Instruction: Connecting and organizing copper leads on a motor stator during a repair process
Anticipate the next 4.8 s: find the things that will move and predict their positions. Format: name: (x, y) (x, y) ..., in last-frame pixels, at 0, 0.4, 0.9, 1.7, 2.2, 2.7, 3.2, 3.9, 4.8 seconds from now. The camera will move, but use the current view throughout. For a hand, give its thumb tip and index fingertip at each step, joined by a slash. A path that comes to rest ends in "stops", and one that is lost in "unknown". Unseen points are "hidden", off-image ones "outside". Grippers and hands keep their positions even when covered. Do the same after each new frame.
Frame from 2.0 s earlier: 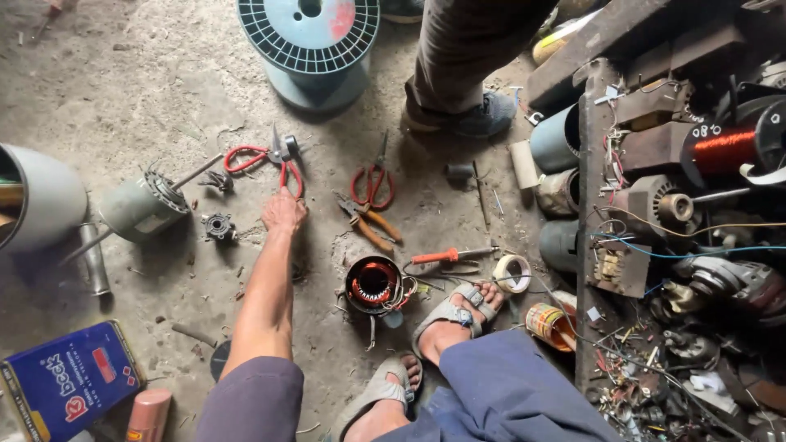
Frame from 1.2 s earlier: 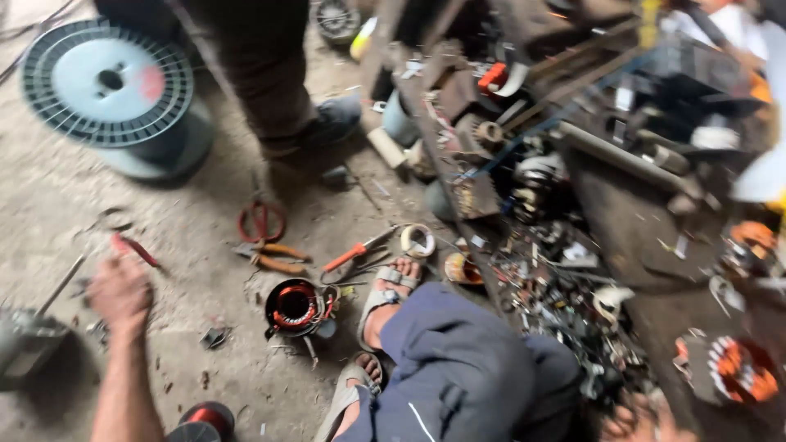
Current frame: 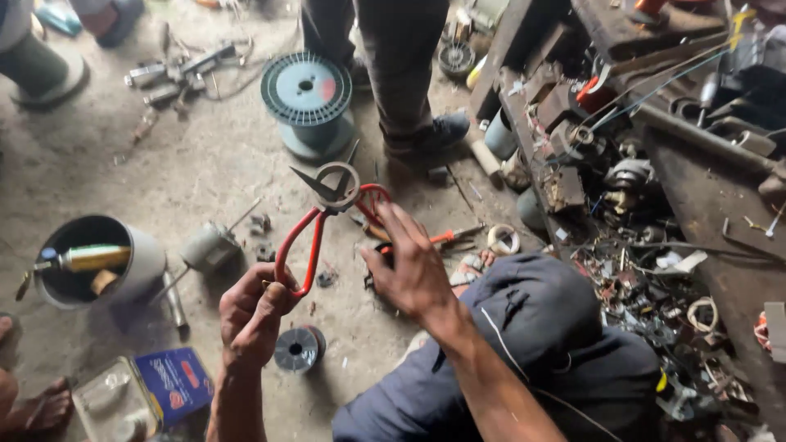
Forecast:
large red-handled scissors: (322, 214) (343, 284) (415, 315) (399, 345) (397, 333) (437, 315) (455, 330) (418, 347) (419, 346)
short metal ring: (336, 184) (284, 241) stops
short yellow wire piece: hidden hidden (319, 290) (338, 315) (344, 321) (382, 341) (379, 306) (388, 327) (392, 335)
left hand: (282, 291)/(293, 283) (359, 336)/(362, 329) (315, 300)/(327, 298) (335, 330)/(343, 329) (340, 336)/(346, 325) (374, 348)/(385, 346) (371, 329)/(379, 318) (379, 352)/(385, 340) (378, 353)/(386, 346)
right hand: (370, 258)/(374, 211) (348, 301)/(361, 290) (384, 335)/(412, 324) (381, 374)/(414, 363) (363, 368)/(383, 327) (385, 330)/(417, 329) (420, 353)/(433, 333) (391, 375)/(422, 336) (382, 384)/(423, 341)

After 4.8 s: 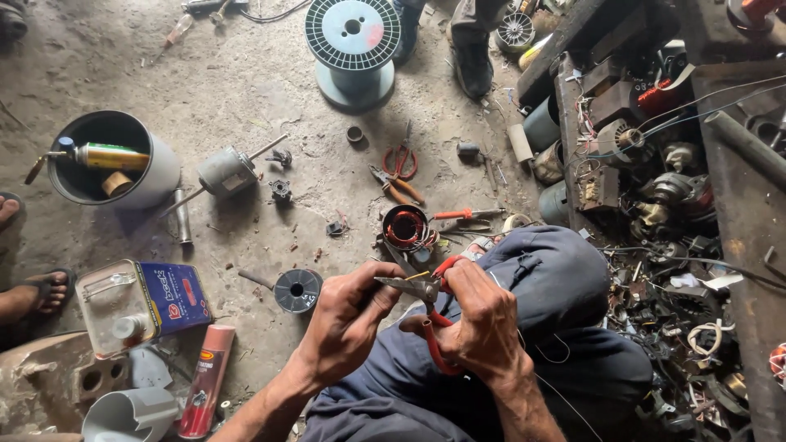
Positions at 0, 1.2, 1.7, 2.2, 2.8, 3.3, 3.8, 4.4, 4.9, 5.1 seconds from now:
large red-handled scissors: (434, 297) (476, 300) (416, 397) (399, 407) stops
short yellow wire piece: (416, 275) (408, 275) (438, 286) (519, 360) (468, 300) hidden hidden hidden hidden hidden
left hand: (399, 289)/(408, 284) (394, 286)/(400, 287) (431, 296)/(433, 292) (507, 371)/(513, 363) (457, 303)/(464, 296) (367, 228)/(367, 223) (421, 237)/(421, 208) (527, 327)/(538, 258) (536, 323)/(545, 257) (538, 325)/(546, 258)
right hand: (394, 321)/(442, 291) (476, 306)/(442, 318) (434, 434)/(425, 393) (519, 373)/(523, 363) (589, 376)/(585, 374) (631, 363)/(636, 360) (626, 358)/(631, 356) (626, 363)/(630, 363) stops

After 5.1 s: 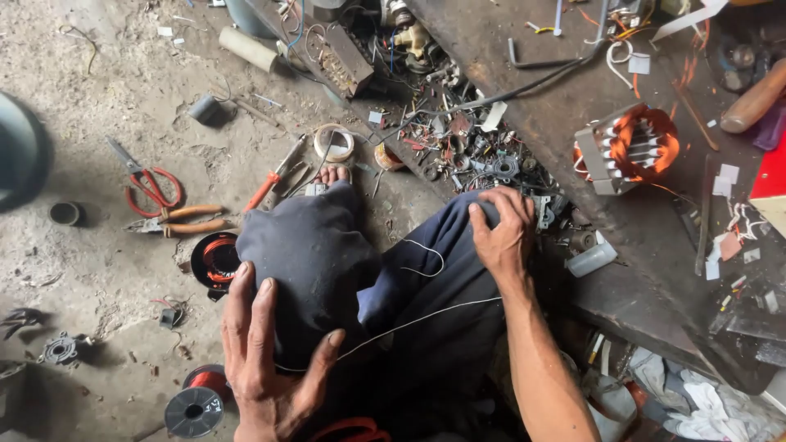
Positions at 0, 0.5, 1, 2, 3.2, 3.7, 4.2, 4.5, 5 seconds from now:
left hand: (339, 334)/(272, 282) (342, 335)/(273, 285) (338, 331)/(270, 287) (375, 315)/(372, 303) (372, 312)/(372, 305) (373, 312)/(373, 305) (370, 313)/(372, 303) (423, 349)/(421, 325) (446, 279)/(445, 263)
right hand: (475, 206)/(481, 200) (505, 182)/(508, 173) (528, 151)/(539, 140) (467, 127)/(465, 127) (473, 158)/(474, 160) (482, 143)/(478, 120) (454, 117)/(452, 113) (478, 141)/(483, 136) (437, 268)/(442, 260)

